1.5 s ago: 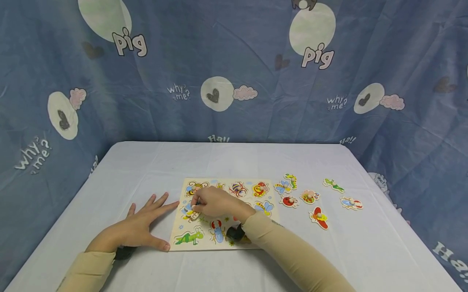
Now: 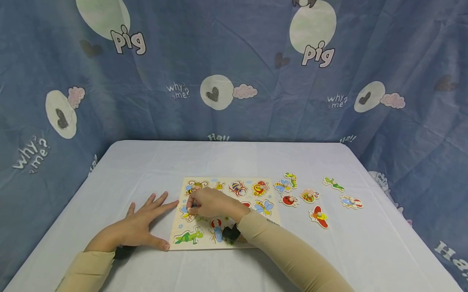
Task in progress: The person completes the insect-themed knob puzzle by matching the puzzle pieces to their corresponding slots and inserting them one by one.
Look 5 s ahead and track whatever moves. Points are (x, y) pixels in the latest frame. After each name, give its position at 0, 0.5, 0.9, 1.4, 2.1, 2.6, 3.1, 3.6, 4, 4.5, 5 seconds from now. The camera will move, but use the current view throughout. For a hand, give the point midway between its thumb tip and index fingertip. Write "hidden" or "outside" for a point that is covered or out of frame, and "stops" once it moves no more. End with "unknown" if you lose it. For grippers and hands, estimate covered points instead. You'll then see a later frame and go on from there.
right hand: (183, 211) (183, 211) (189, 205) (211, 198) (255, 180) (278, 174) (284, 178) (283, 179) (284, 180) (289, 178) (291, 175)

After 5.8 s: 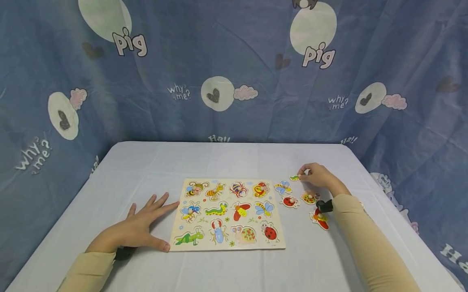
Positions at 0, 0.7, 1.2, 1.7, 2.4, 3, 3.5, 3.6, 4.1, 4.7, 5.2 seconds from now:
green caterpillar puzzle piece: (298, 177) (297, 177) (290, 176) (282, 176) (262, 182) (248, 189) (239, 192) (238, 192) (232, 195) (223, 201) (218, 206)
right hand: (291, 177) (291, 177) (285, 175) (275, 175) (257, 181) (244, 188) (236, 190) (235, 191) (228, 194) (220, 200) (214, 205)

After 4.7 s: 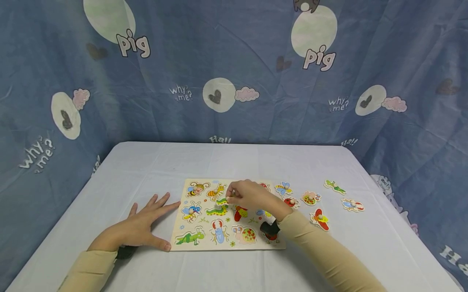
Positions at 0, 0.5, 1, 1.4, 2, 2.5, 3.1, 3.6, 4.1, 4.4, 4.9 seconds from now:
green caterpillar puzzle piece: (224, 201) (219, 207) (216, 211) stops
right hand: (221, 200) (215, 205) (212, 209) (211, 211) (212, 211) (220, 207) (249, 200) (277, 195) (301, 201) (310, 210) (315, 216)

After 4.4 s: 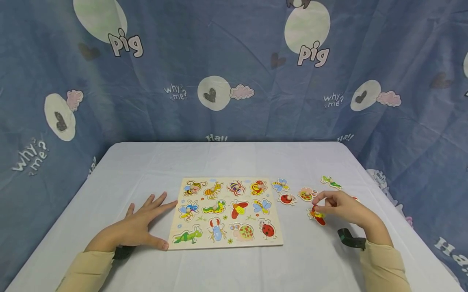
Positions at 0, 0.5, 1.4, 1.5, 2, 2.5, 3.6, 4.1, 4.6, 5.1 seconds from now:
red-winged moth puzzle piece: (317, 216) (317, 216) (317, 215) (317, 215) (317, 214) (316, 212) (304, 200) (296, 200) (288, 199) (277, 198)
right hand: (306, 207) (312, 212) (308, 212) (308, 211) (307, 211) (308, 210) (297, 199) (290, 199) (282, 197) (271, 197)

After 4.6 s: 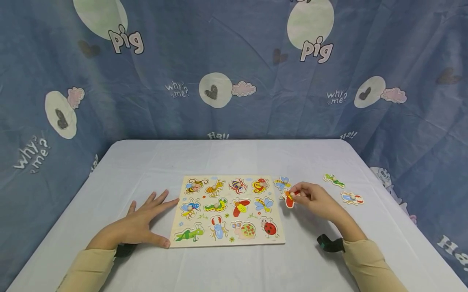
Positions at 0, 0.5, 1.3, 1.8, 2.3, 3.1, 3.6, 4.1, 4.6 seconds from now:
red-winged moth puzzle piece: (290, 197) (280, 196) (260, 199) (253, 200) (247, 203) (241, 206) stops
right hand: (284, 196) (273, 195) (254, 196) (246, 199) (239, 202) (233, 204) stops

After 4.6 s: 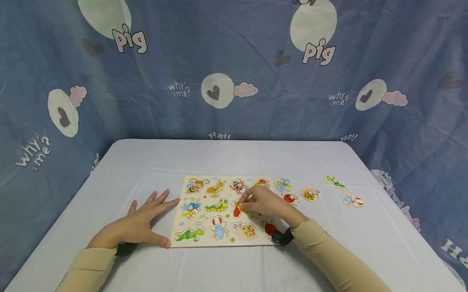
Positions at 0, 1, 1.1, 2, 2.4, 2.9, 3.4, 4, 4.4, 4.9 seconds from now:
right hand: (234, 205) (274, 182) (275, 181) stops

